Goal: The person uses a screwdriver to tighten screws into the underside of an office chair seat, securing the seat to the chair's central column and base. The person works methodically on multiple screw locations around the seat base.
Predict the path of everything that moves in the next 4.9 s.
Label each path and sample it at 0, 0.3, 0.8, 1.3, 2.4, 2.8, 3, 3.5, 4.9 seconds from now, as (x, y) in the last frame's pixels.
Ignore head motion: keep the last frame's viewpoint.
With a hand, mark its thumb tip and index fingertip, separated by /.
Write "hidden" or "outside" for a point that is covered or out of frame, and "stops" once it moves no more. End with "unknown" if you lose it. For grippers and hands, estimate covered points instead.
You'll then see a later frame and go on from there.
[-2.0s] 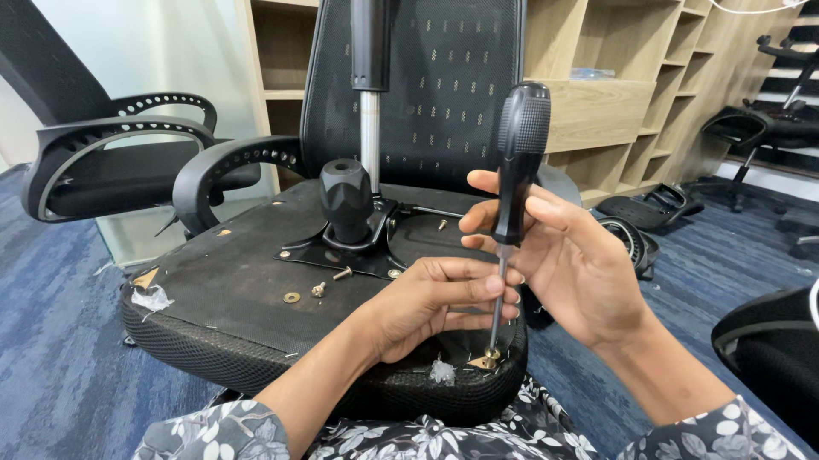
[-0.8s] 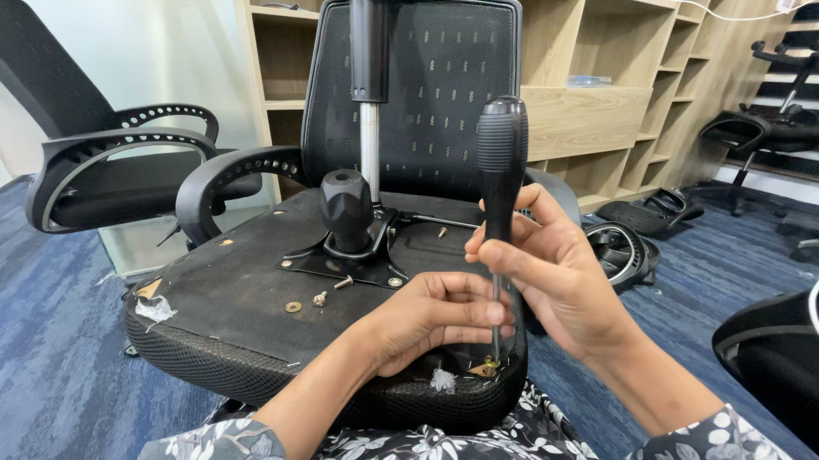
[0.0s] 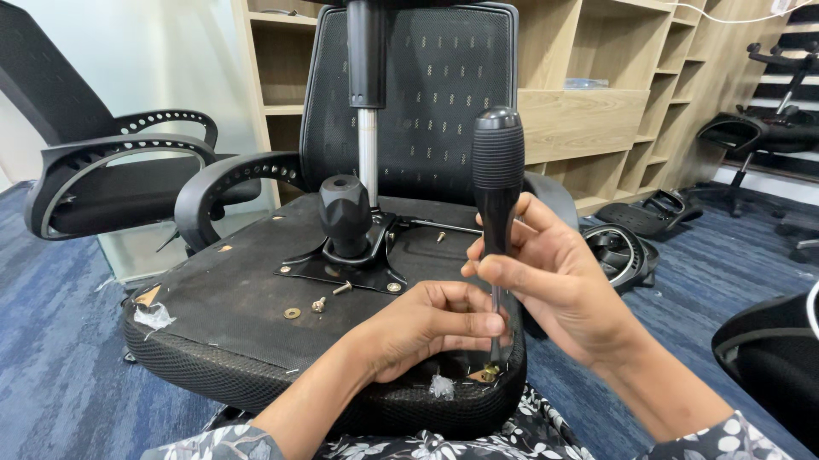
black-handled screwdriver: (496, 227) (513, 227) (501, 226) (511, 228) (507, 228) (514, 228) (510, 228) (515, 231) (502, 232)
left hand: (497, 320)/(502, 321) (494, 308)/(512, 322) (498, 321)/(496, 319) (499, 314)/(517, 321) (496, 318)/(507, 321) (494, 307)/(516, 317) (494, 322)/(508, 314) (493, 313)/(515, 318) (490, 303)/(514, 322)
right hand: (491, 266)/(487, 218) (525, 234)/(472, 229) (503, 247)/(482, 219) (533, 217)/(484, 206) (513, 237)/(483, 217) (536, 225)/(475, 212) (511, 238)/(484, 218) (535, 222)/(485, 202) (539, 211)/(472, 197)

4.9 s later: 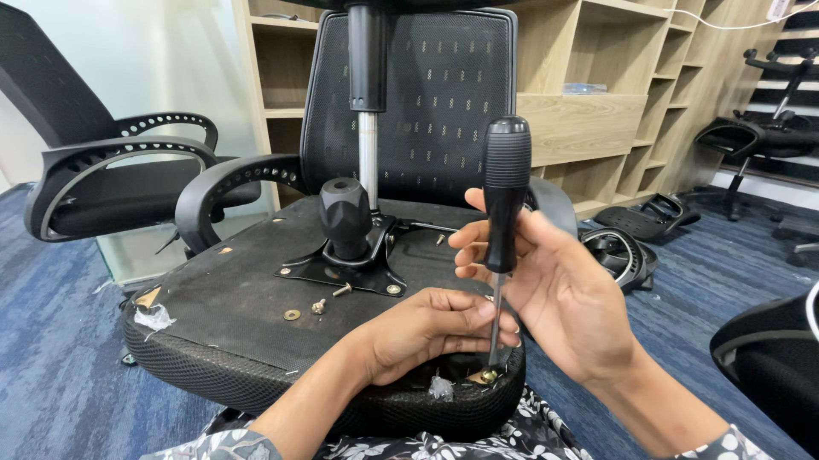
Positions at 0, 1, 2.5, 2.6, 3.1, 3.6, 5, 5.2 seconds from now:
left hand: (490, 306)/(514, 325) (478, 294)/(504, 314) (503, 336)/(513, 334) (503, 336)/(512, 334) (495, 322)/(509, 318) (495, 324)/(503, 320) (491, 320)/(507, 329) (489, 318)/(505, 327)
right hand: (538, 215)/(472, 201) (496, 244)/(480, 240) (518, 231)/(481, 242) (517, 234)/(482, 242) (537, 223)/(481, 206) (537, 221)/(486, 194) (507, 246)/(487, 238) (507, 250)/(483, 234)

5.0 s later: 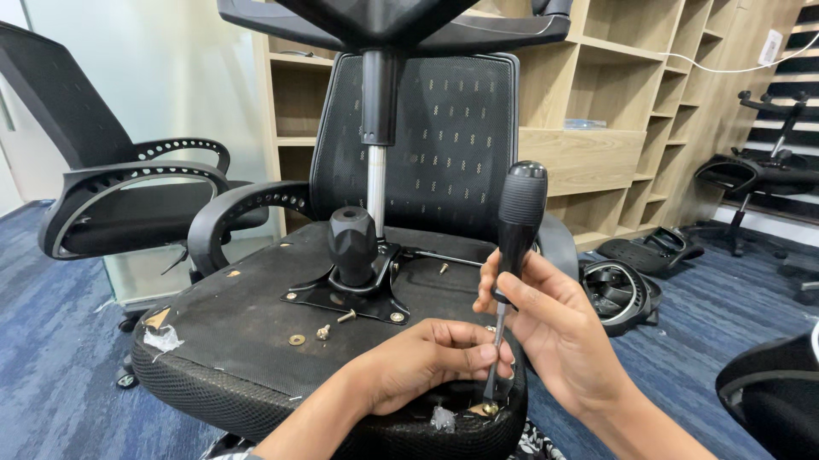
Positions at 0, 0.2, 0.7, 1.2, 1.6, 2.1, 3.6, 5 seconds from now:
black-handled screwdriver: (509, 272) (506, 271) (505, 280) (511, 277) (521, 273) (523, 279) (514, 276) (537, 279)
left hand: (494, 350)/(509, 360) (492, 348)/(508, 358) (498, 362)/(494, 363) (492, 367)/(507, 356) (496, 360)/(511, 365) (504, 377)/(504, 377) (503, 371)/(516, 377) (496, 361)/(510, 364)
right hand: (510, 280)/(491, 271) (510, 283)/(487, 267) (491, 300)/(491, 272) (522, 270)/(487, 264) (509, 279)/(492, 269) (507, 293)/(507, 265) (520, 283)/(485, 262) (524, 271)/(491, 269)

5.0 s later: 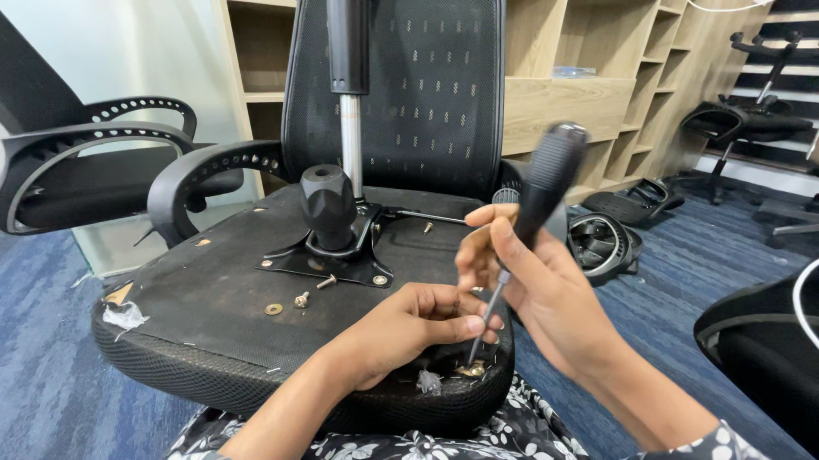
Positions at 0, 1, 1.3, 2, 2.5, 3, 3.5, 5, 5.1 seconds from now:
black-handled screwdriver: (522, 236) (482, 236) (484, 235) (476, 234) (486, 233) (482, 235) (470, 244) stops
left hand: (480, 323)/(494, 325) (473, 336)/(486, 325) (475, 336)/(492, 324) (476, 353)/(495, 338) (474, 348)/(498, 337) (476, 353)/(494, 342) (477, 349)/(494, 340) (474, 333)/(493, 330) (474, 331)/(495, 331)
right hand: (508, 228)/(473, 227) (500, 232)/(455, 206) (503, 230)/(460, 204) (493, 240)/(456, 227) (482, 241)/(482, 228) (472, 259)/(449, 220) (470, 266)/(448, 233) (494, 253)/(453, 221) (486, 256)/(451, 225)

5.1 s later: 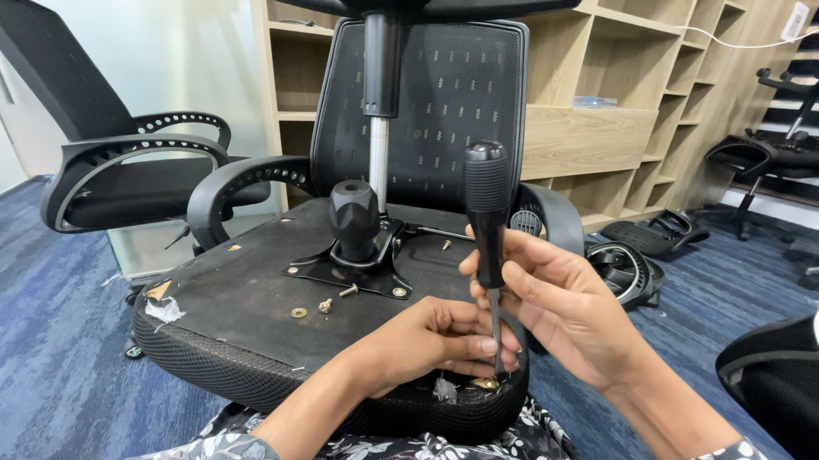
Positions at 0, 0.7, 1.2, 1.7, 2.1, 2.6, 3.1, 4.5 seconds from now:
black-handled screwdriver: (490, 256) (511, 252) (502, 253) (508, 251) (510, 256) (501, 258) (530, 258) (500, 260)
left hand: (495, 341)/(515, 343) (495, 383)/(511, 356) (499, 385)/(497, 368) (500, 384)/(502, 369) (502, 382)/(501, 376) (498, 384)/(506, 369) stops
right hand: (511, 268)/(477, 237) (516, 267)/(491, 239) (521, 253)/(478, 232) (526, 266)/(482, 236) (492, 283)/(500, 250) (512, 261)/(484, 236) (551, 246)/(476, 226) (521, 248)/(486, 244)

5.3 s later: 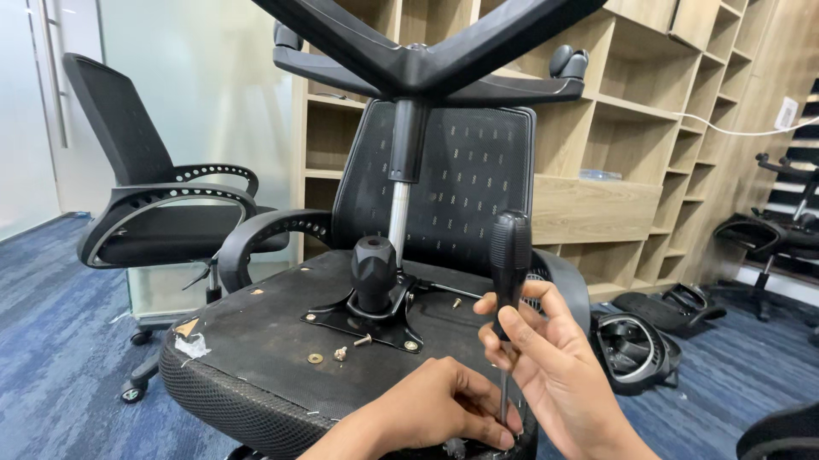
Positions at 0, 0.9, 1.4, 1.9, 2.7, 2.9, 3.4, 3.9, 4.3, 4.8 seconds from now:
black-handled screwdriver: (505, 317) (521, 312) (528, 315) (523, 317) (519, 324) (510, 320) (535, 273) (494, 249) (487, 277) (477, 273)
left hand: (505, 444)/(511, 428) (506, 441)/(515, 423) (507, 444)/(512, 423) (506, 442)/(513, 425) (504, 436)/(514, 425) (506, 435)/(506, 427) (497, 377)/(503, 379) (428, 306)/(433, 300) (425, 319)/(428, 288) (424, 314)/(425, 310)
right hand: (513, 314)/(508, 294) (543, 291)/(499, 274) (531, 299)/(505, 274) (521, 312)/(519, 290) (493, 330)/(489, 276) (506, 314)/(484, 280) (523, 278)/(511, 269) (481, 247)/(474, 254) (480, 273)/(472, 281) (477, 283)/(466, 267)

